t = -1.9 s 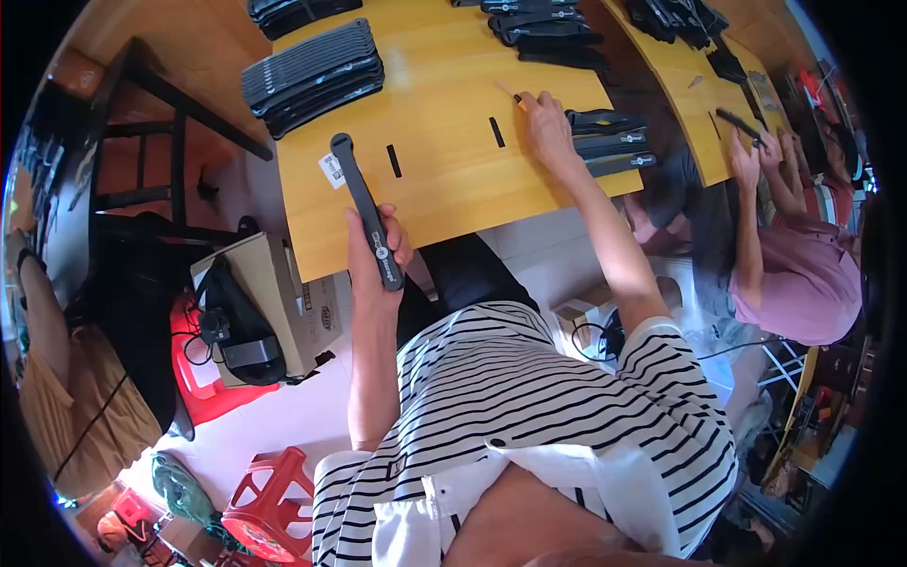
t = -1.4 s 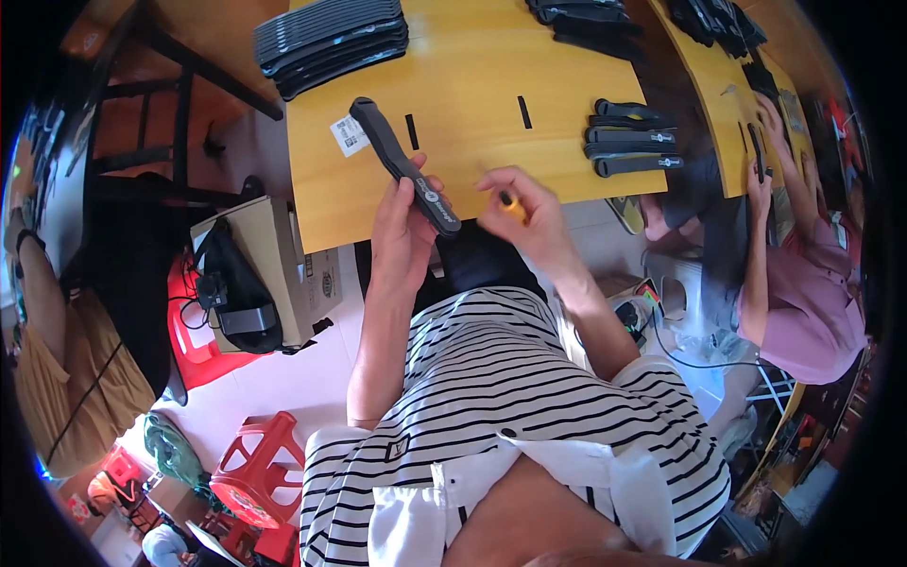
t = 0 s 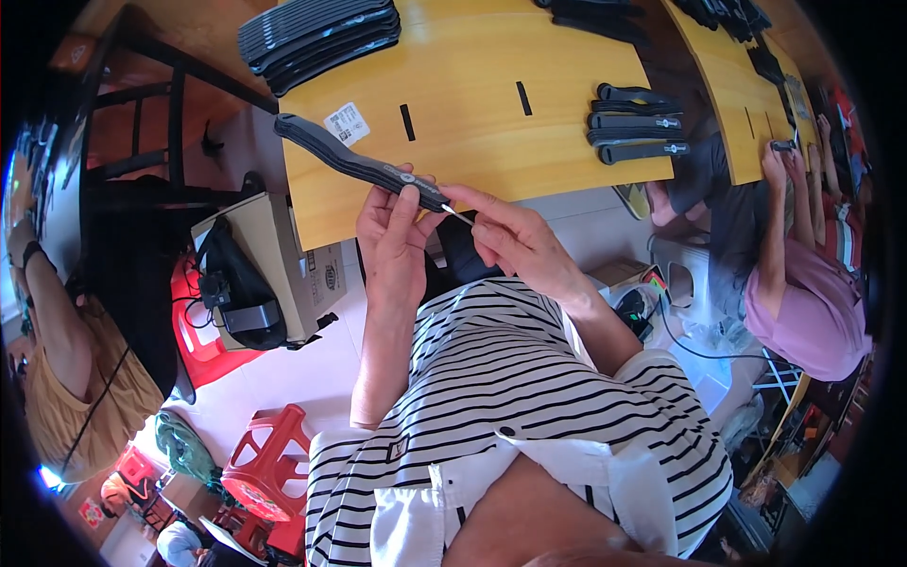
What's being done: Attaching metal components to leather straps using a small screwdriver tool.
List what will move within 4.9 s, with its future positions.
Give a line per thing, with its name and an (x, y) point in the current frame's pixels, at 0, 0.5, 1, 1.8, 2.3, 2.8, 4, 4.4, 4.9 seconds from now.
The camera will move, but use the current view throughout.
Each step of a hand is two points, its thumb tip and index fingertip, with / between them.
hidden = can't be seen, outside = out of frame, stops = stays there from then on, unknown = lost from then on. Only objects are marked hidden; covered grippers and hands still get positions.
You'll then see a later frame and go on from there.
bundle of black straps: (361, 167) (351, 172) (341, 181) (332, 232) (319, 201) (374, 160) (426, 158) (432, 158) (433, 161)
small orange-handled screwdriver: (478, 227) (473, 225) (473, 226) (481, 249) (484, 245) (483, 233) (502, 198) (501, 192) (499, 224)
left hand: (408, 188)/(409, 168) (407, 190)/(402, 168) (407, 194)/(397, 169) (425, 203)/(402, 178) (418, 196)/(400, 169) (398, 198)/(415, 179) (445, 195)/(462, 182) (450, 199)/(464, 187) (452, 198)/(461, 182)
right hand: (479, 229)/(448, 189) (477, 229)/(449, 188) (476, 228)/(448, 185) (471, 222)/(448, 179) (472, 213)/(449, 176) (478, 223)/(454, 190) (475, 233)/(475, 211) stops

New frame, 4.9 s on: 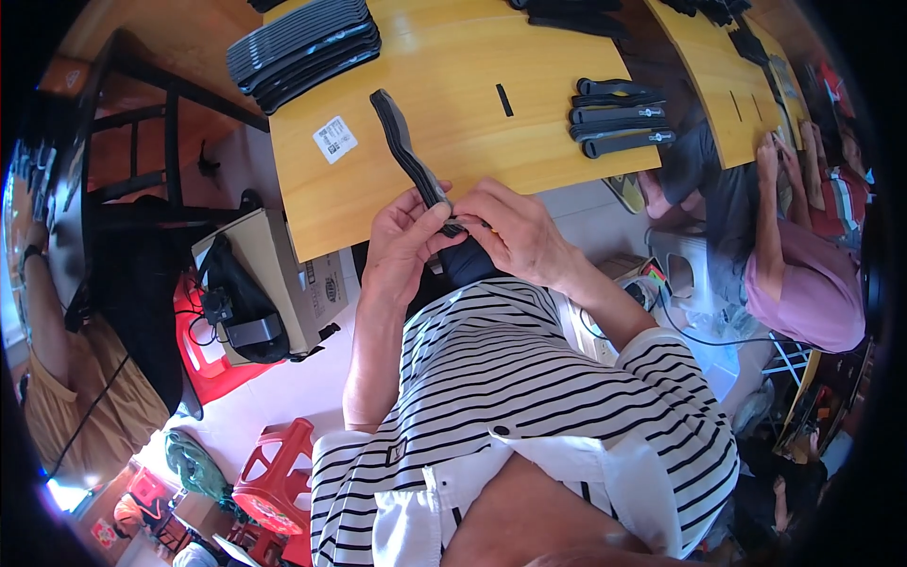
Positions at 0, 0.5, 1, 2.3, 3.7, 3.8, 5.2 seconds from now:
bundle of black straps: (414, 166) (422, 170) (437, 174) (436, 269) (342, 167) stops
small orange-handled screwdriver: (485, 224) (495, 199) hidden (689, 69) (569, 193) (555, 196) (520, 67)
black strap with white logo: hidden hidden hidden (633, 19) (436, 178) (430, 196) (435, 97)
left hand: (438, 202)/(447, 186) (446, 214)/(454, 191) (454, 236)/(462, 207) (378, 351)/(416, 320) (444, 205)/(463, 201) (438, 191)/(465, 188) (382, 106)/(379, 117)
right hand: (467, 222)/(464, 211) (470, 207)/(471, 202) (473, 243)/(479, 238) (723, 20)/(724, 48) (548, 180)/(543, 163) (536, 192)/(531, 174) (498, 81)/(499, 79)

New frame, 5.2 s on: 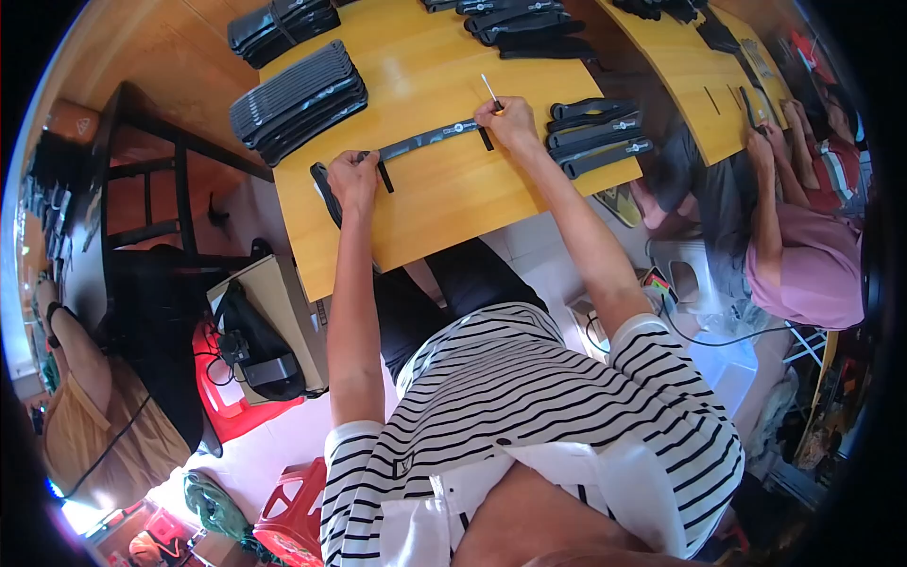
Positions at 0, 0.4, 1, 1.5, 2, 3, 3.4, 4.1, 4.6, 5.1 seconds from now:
bundle of black straps: (333, 207) (333, 207) (333, 207) (333, 207) (333, 207) (333, 207) (332, 222) (362, 209) (330, 222) (326, 223)
small orange-handled screwdriver: (496, 102) (492, 103) (489, 106) (491, 102) (490, 115) (487, 147) (502, 207) (469, 232) (461, 258) (458, 264)
left hand: (373, 153)/(372, 164) (374, 155)/(370, 165) (375, 158)/(367, 164) (372, 161)/(359, 157) (381, 157)/(365, 142) (407, 179)/(375, 149) (354, 232)/(327, 233) (407, 223)/(416, 214) (378, 227)/(386, 217) (382, 227)/(384, 214)
right hand: (477, 118)/(478, 116) (479, 117)/(480, 118) (479, 117)/(479, 116) (478, 120)/(480, 115) (477, 130)/(470, 118) (491, 153)/(486, 130) (492, 206)/(486, 190) (443, 236)/(437, 232) (463, 262)/(435, 229) (457, 267)/(429, 229)

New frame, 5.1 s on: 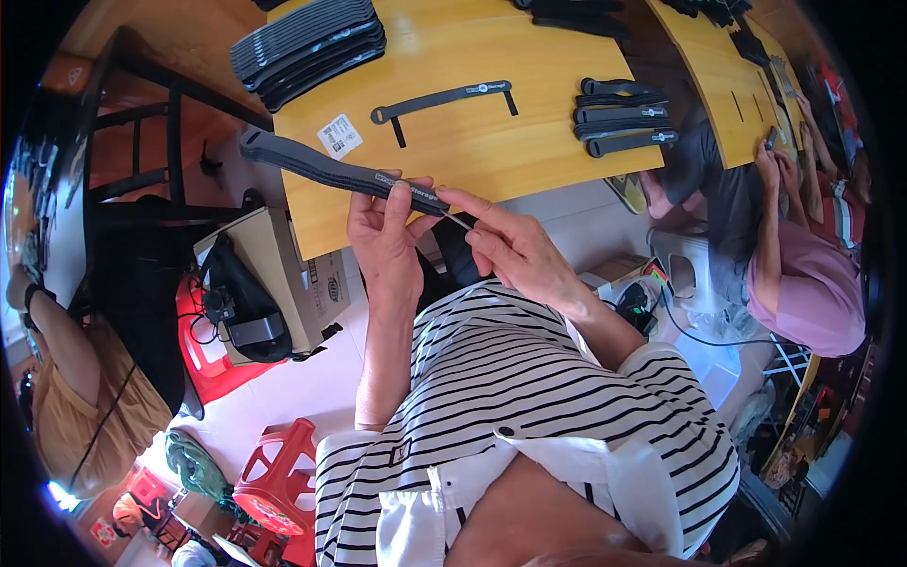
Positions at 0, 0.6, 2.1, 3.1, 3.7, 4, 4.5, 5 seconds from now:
bundle of black straps: (349, 177) (331, 230) (313, 198) (346, 198) (349, 199) (346, 183) (339, 181) (333, 183)
small orange-handled screwdriver: (476, 234) (483, 243) (580, 114) (587, 80) (590, 91) (570, 115) (454, 231) (460, 228)
left hand: (394, 185)/(398, 171) (422, 198)/(396, 184) (347, 216)/(351, 199) (380, 217)/(387, 204) (382, 221)/(389, 208) (374, 200)/(389, 187) (373, 191)/(383, 181) (375, 189)/(383, 180)
right hand: (474, 238)/(448, 192) (475, 225)/(452, 186) (586, 77)/(578, 60) (600, 56)/(608, 37) (597, 63)/(606, 41) (564, 83)/(551, 51) (459, 232)/(420, 192) (465, 229)/(426, 195)

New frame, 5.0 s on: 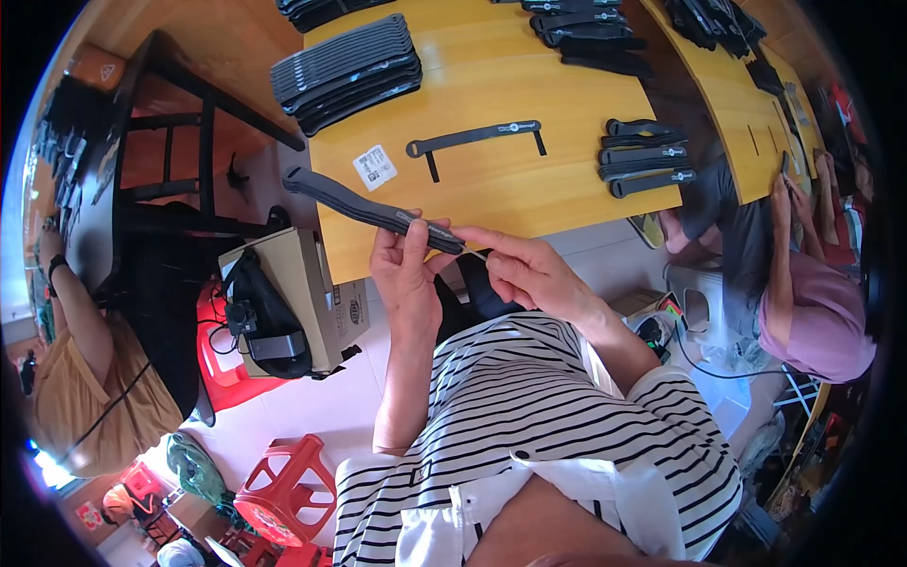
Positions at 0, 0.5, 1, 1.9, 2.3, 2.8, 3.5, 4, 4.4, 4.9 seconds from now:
bundle of black straps: (373, 213) (354, 234) (356, 268) (401, 211) (402, 211) (397, 212) (403, 211) (405, 204) stops
left hand: (412, 221)/(420, 212) (431, 233)/(414, 218) (436, 238)/(418, 222) (410, 229)/(433, 221) (428, 248)/(432, 217) (433, 244)/(432, 221) (443, 248)/(439, 220) (446, 255)/(440, 216) (459, 271)/(452, 217) (449, 268)/(446, 217)
right hand: (495, 263)/(460, 229) (492, 257)/(463, 221) (480, 256)/(454, 222) (483, 275)/(443, 250) (479, 269)/(443, 251) (476, 272)/(447, 239) (477, 273)/(450, 239) (483, 266)/(447, 253) stops

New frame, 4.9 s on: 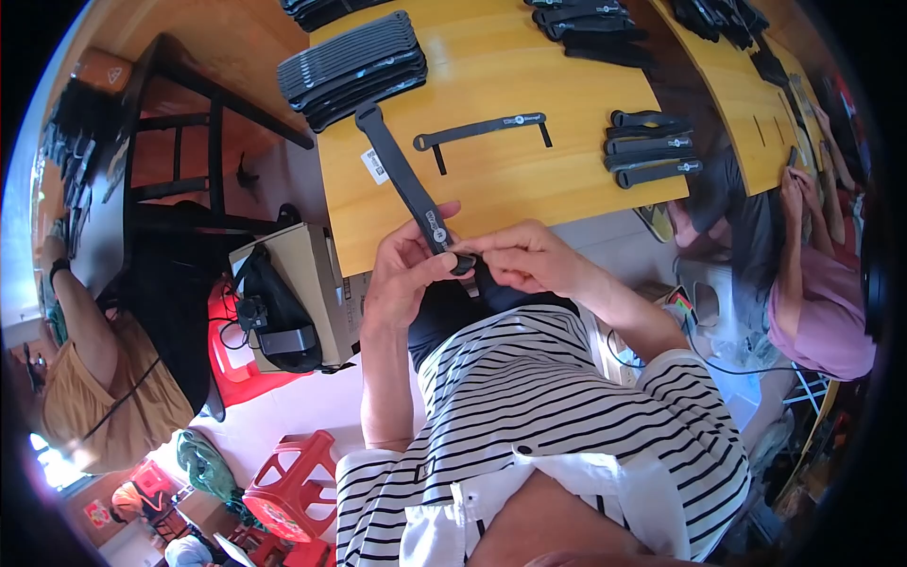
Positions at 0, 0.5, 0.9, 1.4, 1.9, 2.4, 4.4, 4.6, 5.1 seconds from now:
bundle of black straps: (415, 194) (440, 198) (483, 234) (487, 231) (497, 237) (561, 203) (373, 233) (382, 211) (378, 202)
small orange-handled screwdriver: (496, 264) (499, 270) (503, 276) (513, 264) (559, 216) (609, 160) (693, 55) (683, 86) (622, 171)
black strap with white logo: hidden hidden hidden hidden hidden hidden (611, 75) (607, 54) (484, 75)
left hand: (455, 258)/(452, 208) (464, 275)/(471, 226) (481, 309)/(504, 271) (488, 298)/(510, 264) (490, 311)/(516, 272) (460, 307)/(480, 260) (384, 277)/(401, 255) (399, 235)/(405, 224) (450, 232)/(451, 226)
right hand: (490, 261)/(457, 241) (485, 290)/(493, 282) (500, 301)/(515, 313) (508, 292)/(519, 300) (506, 305)/(522, 307) (600, 180)/(605, 202) (696, 51)/(700, 71) (656, 77)/(659, 78) (602, 165)/(600, 150)

